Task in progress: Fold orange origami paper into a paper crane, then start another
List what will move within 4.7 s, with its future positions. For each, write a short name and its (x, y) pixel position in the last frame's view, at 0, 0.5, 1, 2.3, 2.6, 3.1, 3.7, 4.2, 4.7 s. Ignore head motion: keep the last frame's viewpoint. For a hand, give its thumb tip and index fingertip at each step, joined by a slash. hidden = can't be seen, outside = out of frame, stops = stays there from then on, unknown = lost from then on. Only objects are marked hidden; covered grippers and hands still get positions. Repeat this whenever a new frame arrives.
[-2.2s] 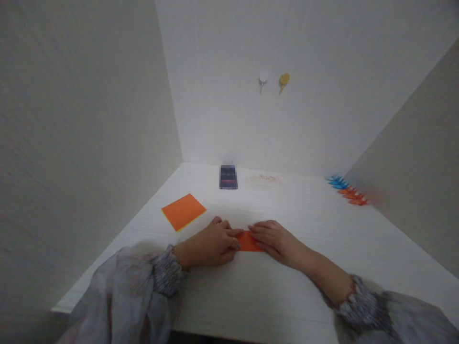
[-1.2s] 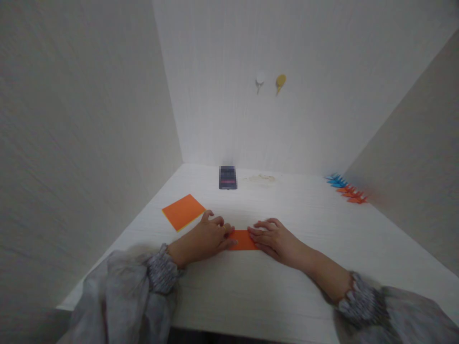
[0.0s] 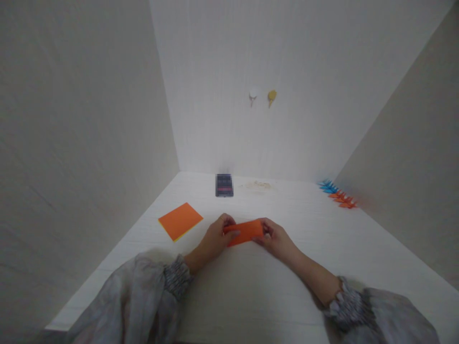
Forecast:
folded orange origami paper: (244, 232) (245, 225) (247, 233) (248, 234) stops
left hand: (238, 231)/(235, 227) (240, 219)/(240, 219) (241, 227)/(241, 229) (242, 227)/(239, 216) (245, 232)/(237, 217) (246, 239)/(241, 220) (247, 235)/(242, 221) (246, 234)/(241, 221) (245, 233)/(241, 225)
right hand: (253, 238)/(251, 225) (249, 226)/(247, 228) (251, 231)/(249, 234) (260, 231)/(252, 228) (259, 228)/(251, 222) (253, 229)/(253, 231) stops

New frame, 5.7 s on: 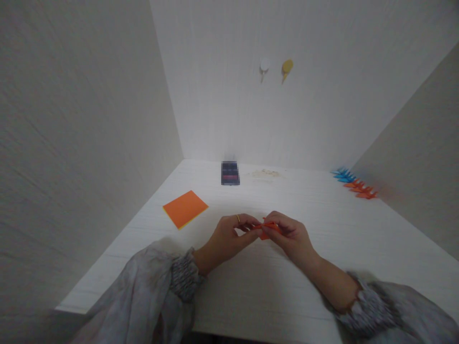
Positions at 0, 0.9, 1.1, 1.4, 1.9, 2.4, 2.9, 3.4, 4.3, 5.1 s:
folded orange origami paper: (265, 230) (258, 225) (258, 227) (257, 227) (260, 230) (262, 233) (263, 232) (264, 233) (262, 238) (258, 245)
left hand: (262, 231)/(262, 227) (253, 226)/(254, 227) (254, 229)/(254, 231) (252, 226)/(254, 229) (255, 226)/(256, 228) (257, 228)/(258, 228) stops
right hand: (264, 229)/(263, 231) (263, 227)/(263, 223) (259, 229)/(262, 223) (264, 228)/(261, 217) (267, 226)/(264, 223) (268, 223)/(268, 226) (271, 223)/(270, 225) (271, 223)/(269, 226) (264, 225)/(264, 230) (257, 233)/(257, 238)

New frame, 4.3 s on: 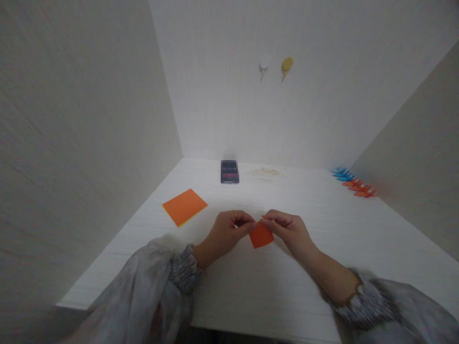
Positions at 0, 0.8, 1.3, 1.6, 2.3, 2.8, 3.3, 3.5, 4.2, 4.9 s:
folded orange origami paper: (261, 234) (257, 241) (253, 235) (251, 230) (256, 238) (257, 245) (263, 243) (268, 237) (266, 236) (258, 237)
left hand: (257, 224)/(255, 227) (258, 226)/(256, 228) (251, 217)/(247, 222) (247, 213)/(244, 218) (253, 223)/(249, 227) (257, 230)/(254, 235) (255, 228)/(252, 233) (252, 223)/(249, 229) (257, 227)/(258, 221) (253, 225)/(255, 222)
right hand: (263, 222)/(262, 227) (256, 230)/(256, 235) (258, 224)/(260, 236) (261, 219)/(265, 236) (260, 225)/(263, 235) (260, 229)/(263, 239) (264, 227)/(267, 235) (268, 224)/(270, 231) (267, 225)/(269, 233) (261, 223)/(262, 232)

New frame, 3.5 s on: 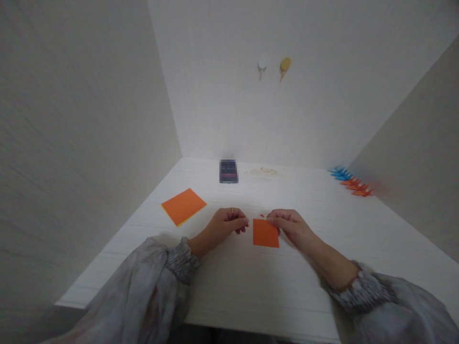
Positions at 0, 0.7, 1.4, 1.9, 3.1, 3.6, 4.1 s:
folded orange origami paper: (266, 233) (264, 232) (256, 233) (255, 237) (254, 239) (252, 234) (252, 235)
left hand: (251, 220)/(248, 225) (256, 223)/(256, 218) (252, 221)/(253, 219) (252, 228)/(252, 228) (251, 225)/(250, 223) (252, 220)/(248, 218) (252, 219)/(249, 218)
right hand: (266, 220)/(269, 228) (265, 221)/(267, 229) (260, 220)/(260, 228) (259, 224)/(257, 221) (265, 228)/(260, 230) (267, 221)/(258, 215) (259, 225)/(258, 218)

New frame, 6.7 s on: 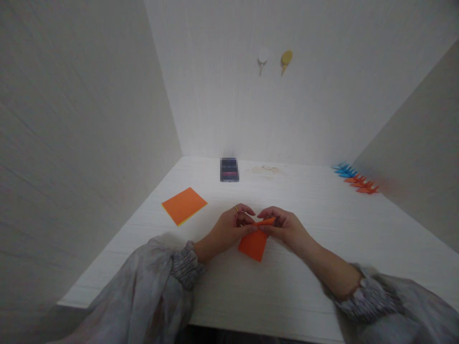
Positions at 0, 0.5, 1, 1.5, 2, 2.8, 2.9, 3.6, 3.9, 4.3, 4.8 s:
right hand: (260, 227)/(260, 219) (258, 225)/(259, 224) (259, 222)/(262, 226) (264, 217)/(266, 228) (266, 216)/(266, 223) (268, 211)/(265, 216) (264, 216)/(265, 222) (258, 222)/(259, 225) (258, 224)/(260, 227) (273, 204)/(274, 215) (260, 222)/(263, 226)

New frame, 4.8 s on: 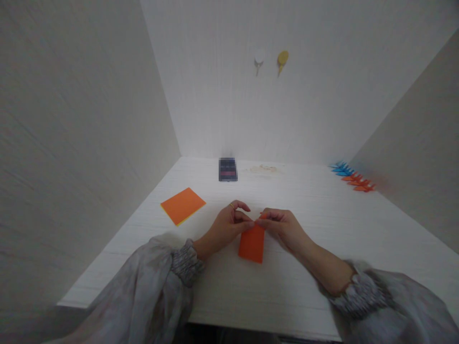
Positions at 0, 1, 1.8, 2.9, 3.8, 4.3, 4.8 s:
folded orange origami paper: (252, 242) (260, 236) (260, 229) (258, 222) (253, 230) stops
left hand: (257, 223)/(249, 213) (255, 221)/(243, 208) (255, 220)/(246, 213) (254, 218)/(252, 219) (250, 216)/(251, 222) stops
right hand: (258, 221)/(260, 224) (264, 214)/(267, 218) (264, 211)/(262, 206) (261, 216)/(258, 214) (264, 226)/(251, 220) stops

